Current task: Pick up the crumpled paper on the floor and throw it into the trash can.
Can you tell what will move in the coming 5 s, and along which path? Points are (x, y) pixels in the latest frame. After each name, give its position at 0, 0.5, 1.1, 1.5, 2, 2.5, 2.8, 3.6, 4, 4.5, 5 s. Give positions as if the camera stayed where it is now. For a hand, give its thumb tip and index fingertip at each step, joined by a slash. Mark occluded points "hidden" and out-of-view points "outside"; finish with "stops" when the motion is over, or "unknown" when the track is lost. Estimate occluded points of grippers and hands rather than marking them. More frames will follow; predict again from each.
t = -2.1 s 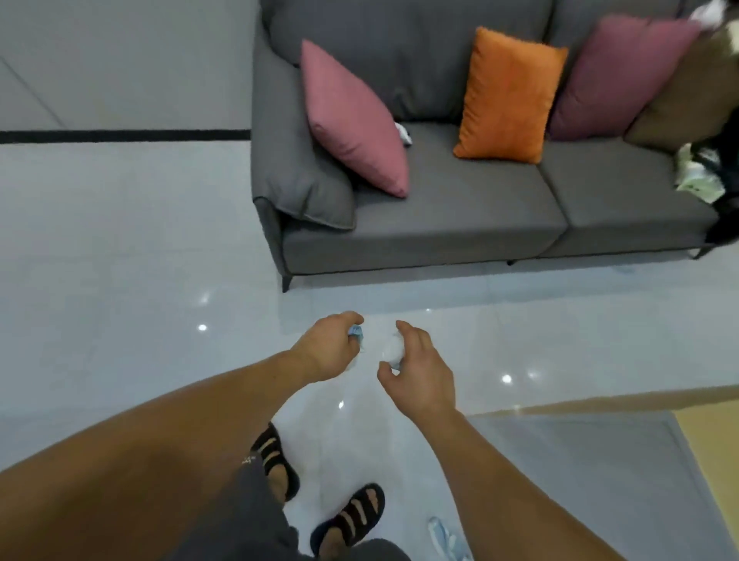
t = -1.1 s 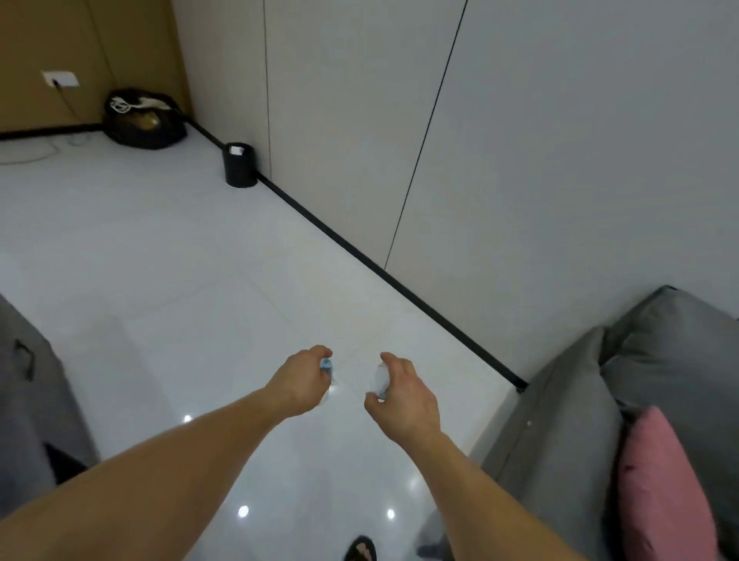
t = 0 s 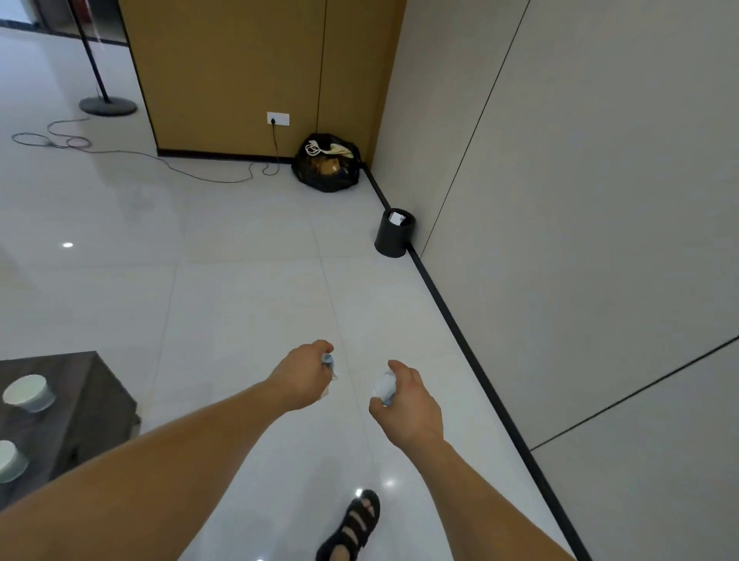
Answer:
crushed blue and white paper cup: (328, 362) (343, 239) (356, 162) (371, 135) (390, 132) (402, 161) (400, 196) hidden hidden hidden hidden
crushed whitish paper cup: (386, 387) (384, 252) (381, 176) (390, 148) (403, 143) (408, 170) (406, 201) hidden hidden hidden hidden
left hand: (323, 358)/(329, 343) (341, 236)/(342, 231) (355, 157)/(356, 157) (371, 132)/(371, 131) (390, 130)/(391, 130) (402, 159)/(403, 161) (400, 194)/(402, 195) (400, 193)/(403, 191) (416, 159)/(420, 159) (431, 154)/(441, 160) (425, 172)/(440, 182)
right hand: (374, 395)/(390, 358) (377, 256)/(384, 235) (375, 177)/(383, 166) (386, 149)/(392, 141) (399, 143)/(406, 139) (405, 169)/(411, 168) (404, 201)/(409, 199) (404, 200)/(414, 197) (417, 163)/(431, 164) (423, 156)/(437, 162) (406, 175)/(412, 182)

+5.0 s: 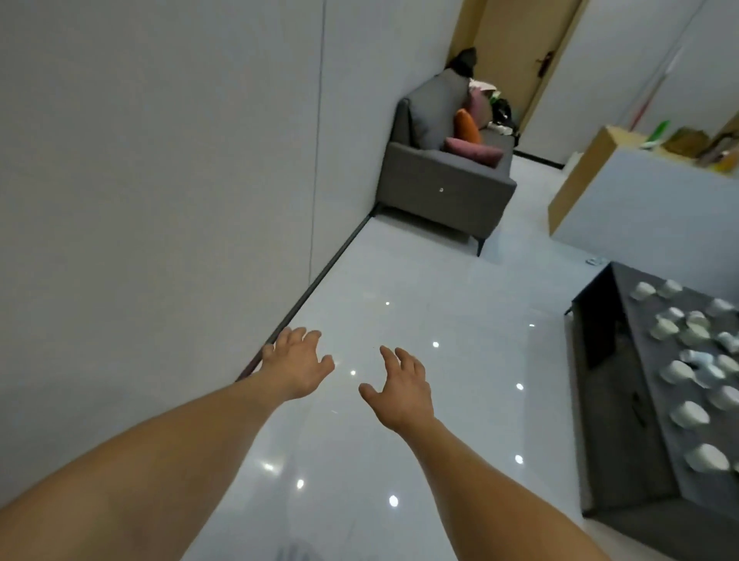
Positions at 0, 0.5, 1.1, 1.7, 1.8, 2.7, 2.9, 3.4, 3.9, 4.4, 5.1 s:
left hand: (329, 354)/(315, 329) (451, 299)/(444, 282) (509, 254)/(507, 244) (546, 215)/(543, 208) (549, 208)/(546, 202) (594, 172)/(591, 167) (604, 169)/(600, 165) (630, 160)/(628, 158) (649, 163)/(644, 162) (656, 167)/(649, 166) (619, 218)/(610, 217)
right hand: (363, 381)/(386, 343) (481, 331)/(507, 311) (532, 286)/(559, 279) (562, 235)/(581, 228) (565, 228)/(585, 222) (603, 191)/(616, 187) (610, 188)/(623, 185) (633, 174)/(647, 173) (655, 178)/(666, 176) (663, 175)/(670, 173) (626, 227)/(625, 226)

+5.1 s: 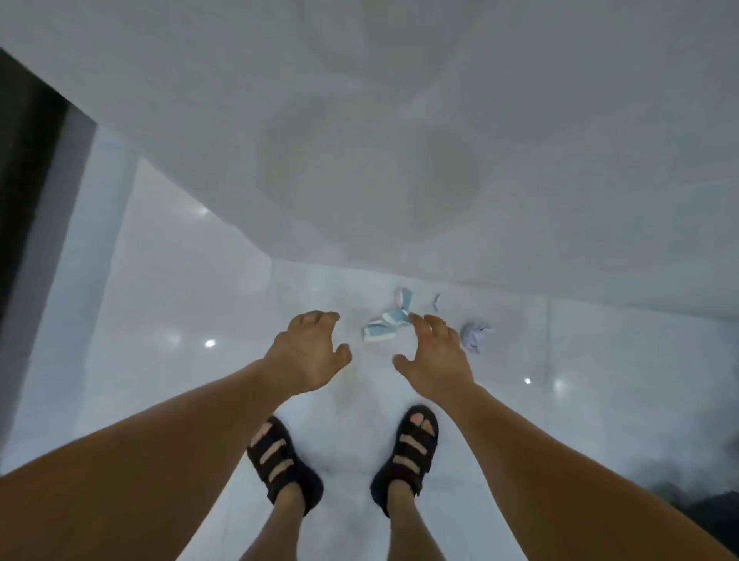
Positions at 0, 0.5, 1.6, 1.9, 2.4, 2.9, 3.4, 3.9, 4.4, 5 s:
crushed blue and white paper cup: (379, 331) (379, 331) (338, 363) (316, 361) (223, 355) outside hidden hidden hidden hidden
crushed blue and white paper cup: (396, 317) (396, 317) (370, 337) (360, 354) (283, 345) outside hidden hidden hidden hidden
left hand: (348, 342)/(334, 308) (361, 335)/(352, 318) (335, 367)/(334, 356) (312, 368)/(310, 351) (208, 371)/(205, 347) outside unknown
right hand: (397, 354)/(414, 312) (398, 332)/(397, 308) (372, 352)/(372, 318) (363, 365)/(361, 339) (283, 361)/(276, 325) outside unknown

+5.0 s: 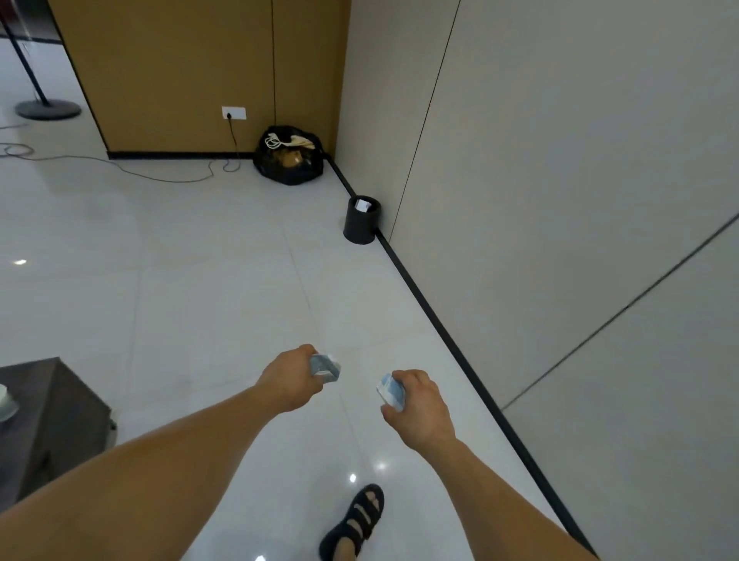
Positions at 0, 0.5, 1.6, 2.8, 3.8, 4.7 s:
crushed blue and white paper cup: (324, 368) (351, 239) (363, 133) (364, 150) hidden hidden
crushed blue and white paper cup: (391, 391) (397, 254) (385, 145) (377, 155) hidden hidden
left hand: (318, 378)/(317, 361) (348, 244)/(345, 237) (361, 135)/(359, 132) (362, 148)/(361, 150) (361, 187)/(360, 184) (391, 133)/(406, 132)
right hand: (384, 404)/(393, 372) (394, 260)/(397, 244) (383, 148)/(386, 141) (374, 154)/(378, 154) (368, 193)/(377, 190) (388, 143)/(404, 145)

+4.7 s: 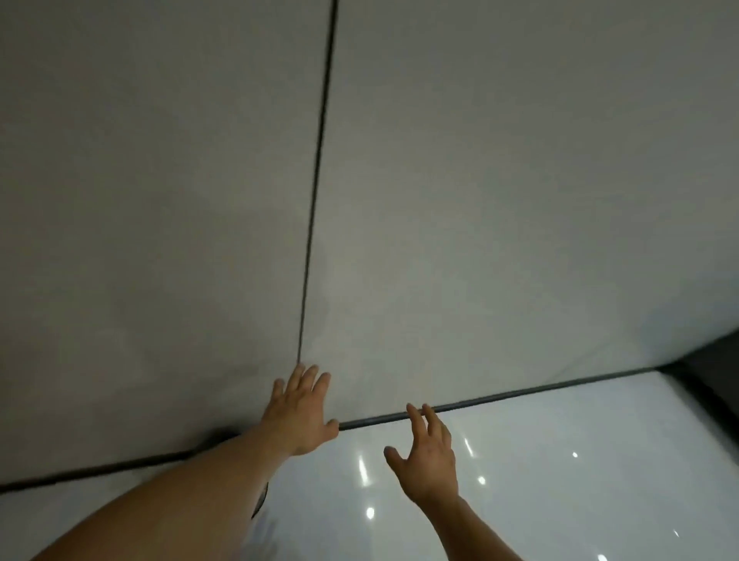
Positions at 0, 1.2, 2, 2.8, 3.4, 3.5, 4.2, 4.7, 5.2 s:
left hand: (339, 416)/(326, 366) outside outside outside outside outside outside outside outside
right hand: (387, 442)/(412, 400) outside outside outside outside outside outside outside outside

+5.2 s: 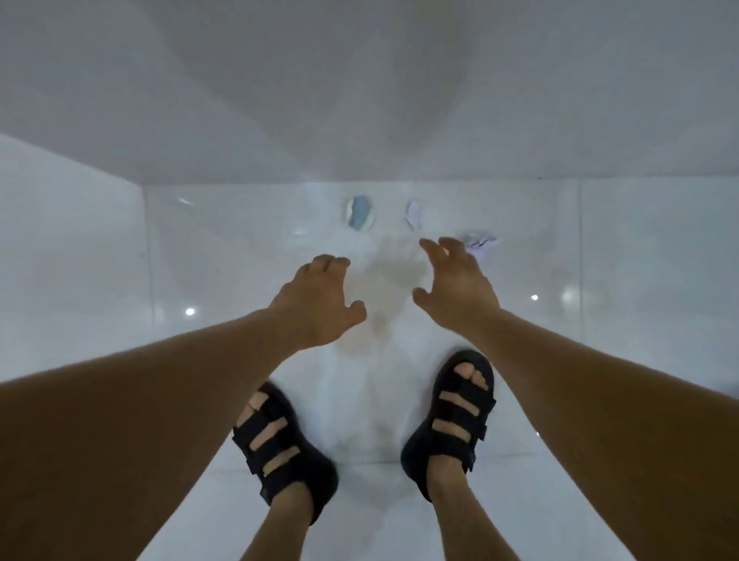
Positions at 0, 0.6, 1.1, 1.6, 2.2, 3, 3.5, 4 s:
crushed blue and white paper cup: (359, 212) (359, 212) (359, 212) (325, 262) (361, 280) (69, 270) hidden hidden
small lilac paper scrap: (413, 213) (396, 249) (313, 261) (299, 276) hidden hidden hidden hidden
crumpled lilac paper ball: (478, 244) (478, 244) (478, 244) (478, 244) (478, 244) (267, 267) hidden hidden
left hand: (362, 299)/(343, 253) (367, 274)/(352, 250) (315, 258)/(320, 262) (300, 278)/(307, 279) (382, 291)/(367, 277) (99, 290)/(68, 242) unknown
right hand: (417, 288)/(426, 239) (394, 251)/(388, 225) (347, 250)/(341, 206) (318, 287)/(316, 230) (421, 288)/(423, 226) (251, 292)/(234, 219) unknown

